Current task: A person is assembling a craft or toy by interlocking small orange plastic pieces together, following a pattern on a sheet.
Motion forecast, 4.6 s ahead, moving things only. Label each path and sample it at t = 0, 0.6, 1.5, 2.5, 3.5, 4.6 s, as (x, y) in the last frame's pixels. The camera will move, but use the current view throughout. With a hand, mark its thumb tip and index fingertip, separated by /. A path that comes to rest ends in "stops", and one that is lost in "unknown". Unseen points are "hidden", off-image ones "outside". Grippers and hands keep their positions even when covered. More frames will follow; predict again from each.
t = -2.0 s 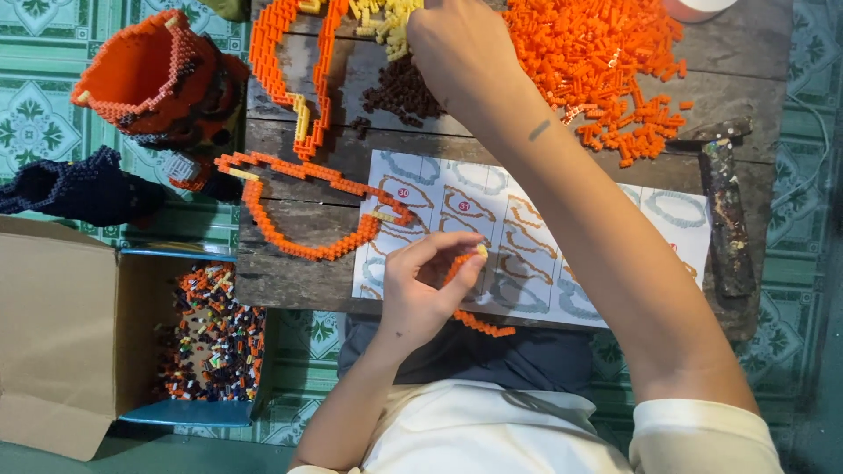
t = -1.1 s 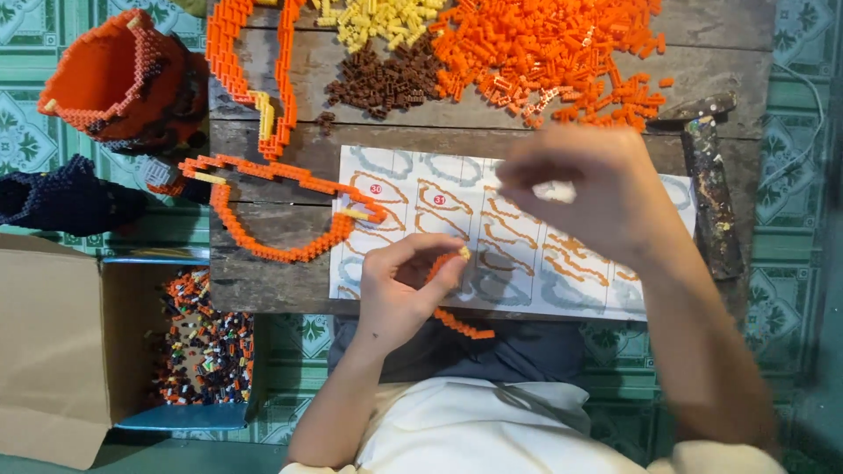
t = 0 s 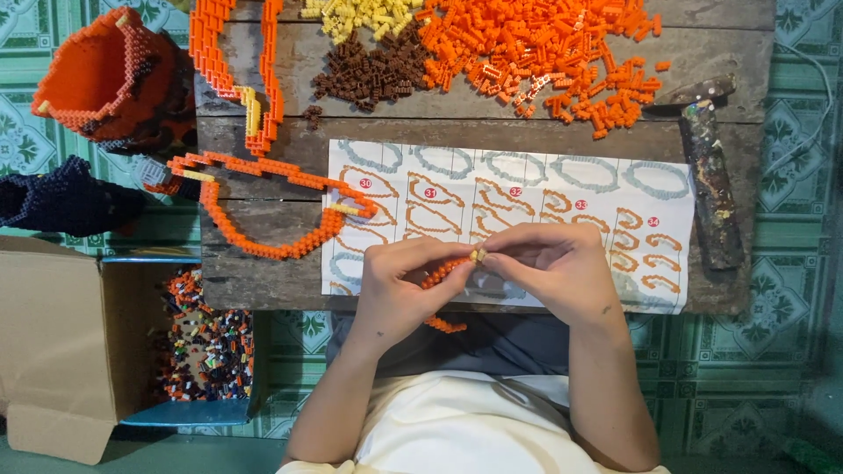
curved orange brick chain with yellow tip: (433, 279) (433, 279) (537, 277) stops
left hand: (470, 268)/(473, 250) (467, 265)/(472, 249) (409, 243)/(408, 219) outside outside outside
right hand: (491, 263)/(489, 248) (481, 265)/(480, 246) (572, 234)/(565, 224) (523, 219)/(518, 208) (521, 213)/(517, 206) (512, 221)/(513, 213)

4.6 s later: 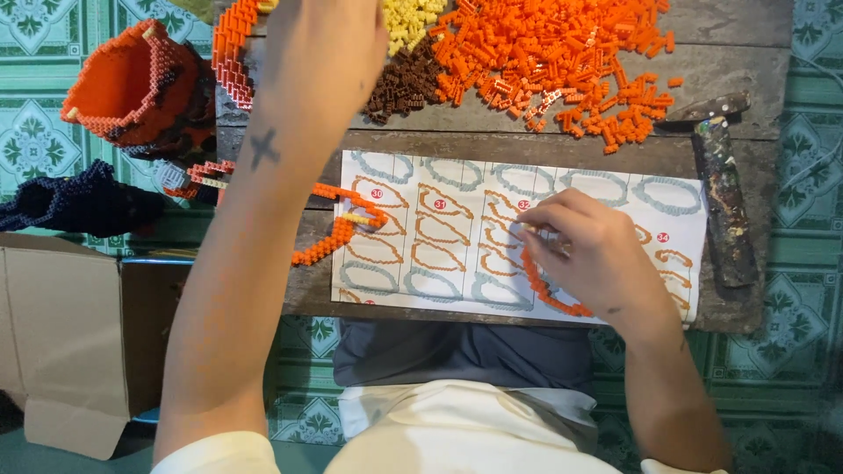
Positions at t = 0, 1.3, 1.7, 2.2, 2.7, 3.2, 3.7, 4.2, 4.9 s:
curved orange brick chain with yellow tip: (541, 291) (624, 273) (602, 257) (599, 256) (598, 263) (596, 267) (620, 295) (606, 296) (603, 297)
small yellow brick: hidden hidden (463, 207) (463, 207) (463, 207) (463, 207) (469, 233) (475, 258) (475, 253)
left hand: (373, 9)/(368, 6) (486, 246)/(483, 231) (485, 258)/(481, 255) (487, 256)/(481, 256) (486, 258)/(484, 255) (468, 240)/(469, 230) (472, 246)/(473, 239) (475, 262)/(473, 257) (477, 254)/(472, 252)
right hand: (522, 233)/(522, 226) (514, 257)/(511, 244) (501, 260)/(501, 253) (499, 259)/(497, 252) (497, 260)/(495, 251) (493, 260)/(488, 249) (511, 259)/(508, 247) (491, 262)/(488, 256) (490, 263)/(485, 252)

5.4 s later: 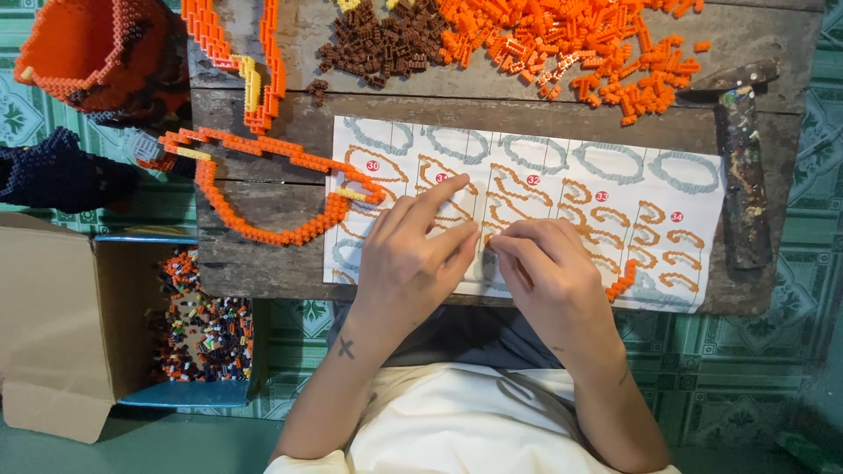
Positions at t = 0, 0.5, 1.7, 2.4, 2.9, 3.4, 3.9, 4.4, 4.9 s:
curved orange brick chain with yellow tip: (618, 286) (618, 282) (609, 269) (468, 298) (391, 317) (417, 263) (426, 242) stops
left hand: (476, 229)/(475, 225) (472, 218)/(472, 214) (475, 229)/(474, 223) (425, 251)/(421, 230) (438, 247)/(446, 213) (511, 193)/(513, 192) (509, 186)/(513, 187) (507, 184)/(509, 186) (503, 182)/(515, 177)
right hand: (495, 247)/(492, 233) (496, 248)/(493, 234) (489, 235)/(480, 223) (565, 149)/(565, 130) (540, 117)/(543, 102) (539, 155)/(533, 132) (535, 168)/(531, 150) (532, 168)/(529, 152) (528, 163)/(527, 155)

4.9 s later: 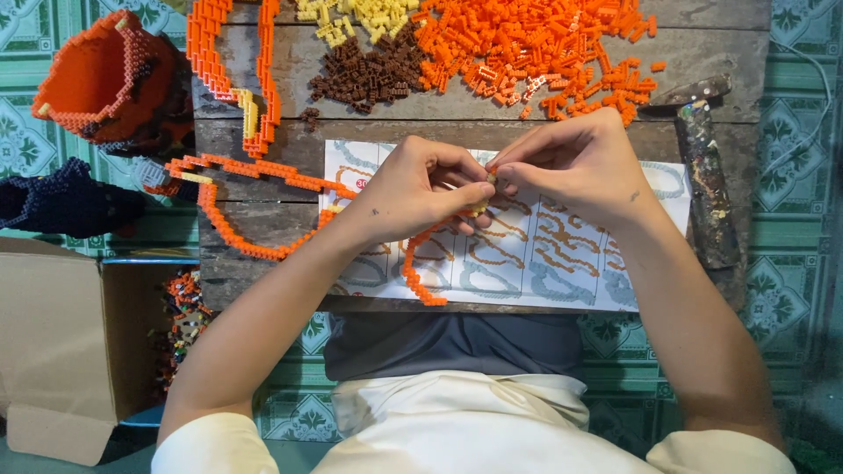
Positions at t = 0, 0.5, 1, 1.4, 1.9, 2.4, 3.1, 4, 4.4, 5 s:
curved orange brick chain with yellow tip: (412, 245) (411, 250) (410, 236) (405, 253) (398, 326) (396, 343) (397, 345) (405, 339) (423, 327) (452, 325)
small orange brick: hidden hidden hidden (548, 106) (543, 106) (496, 212) (458, 229) (455, 226) (440, 222) (452, 231)
left hand: (483, 192)/(494, 188) (483, 195)/(493, 193) (470, 157)/(473, 158) (466, 174)/(462, 176) (443, 234)/(434, 220) (446, 262)/(455, 230) (456, 269)/(459, 243) (439, 270)/(452, 240) (446, 270)/(449, 251) (461, 273)/(459, 242)
right hand: (505, 175)/(504, 167) (498, 185)/(500, 175) (583, 99)/(564, 84) (557, 116)/(561, 99) (553, 127)/(549, 100) (507, 227)/(505, 216) (467, 236)/(463, 225) (548, 124)/(530, 111) (530, 165)/(523, 158) (500, 235)/(495, 231)

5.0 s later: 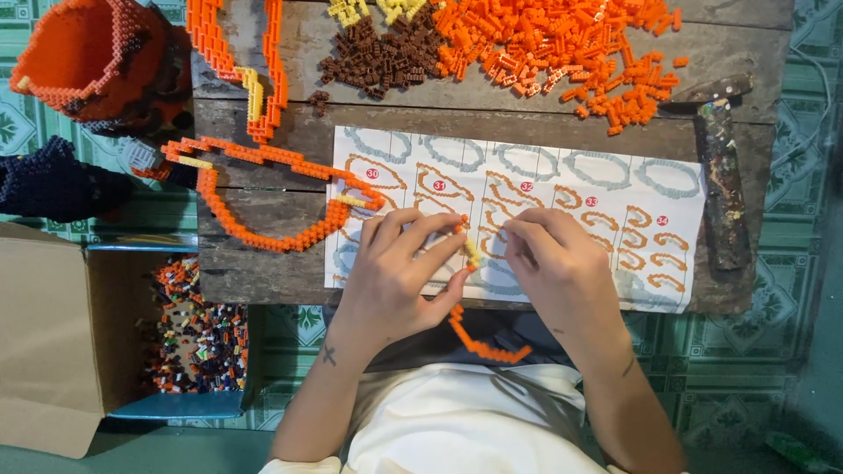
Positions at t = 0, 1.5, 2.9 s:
curved orange brick chain with yellow tip: (458, 324) (497, 300) (477, 315)
small orange brick: (460, 226) (467, 230) (479, 231)
left hand: (468, 271)/(467, 238) (471, 272)/(470, 248) (461, 250)/(474, 234)
right hand: (508, 232)/(504, 228) (479, 233)/(477, 226) (498, 237)/(488, 235)

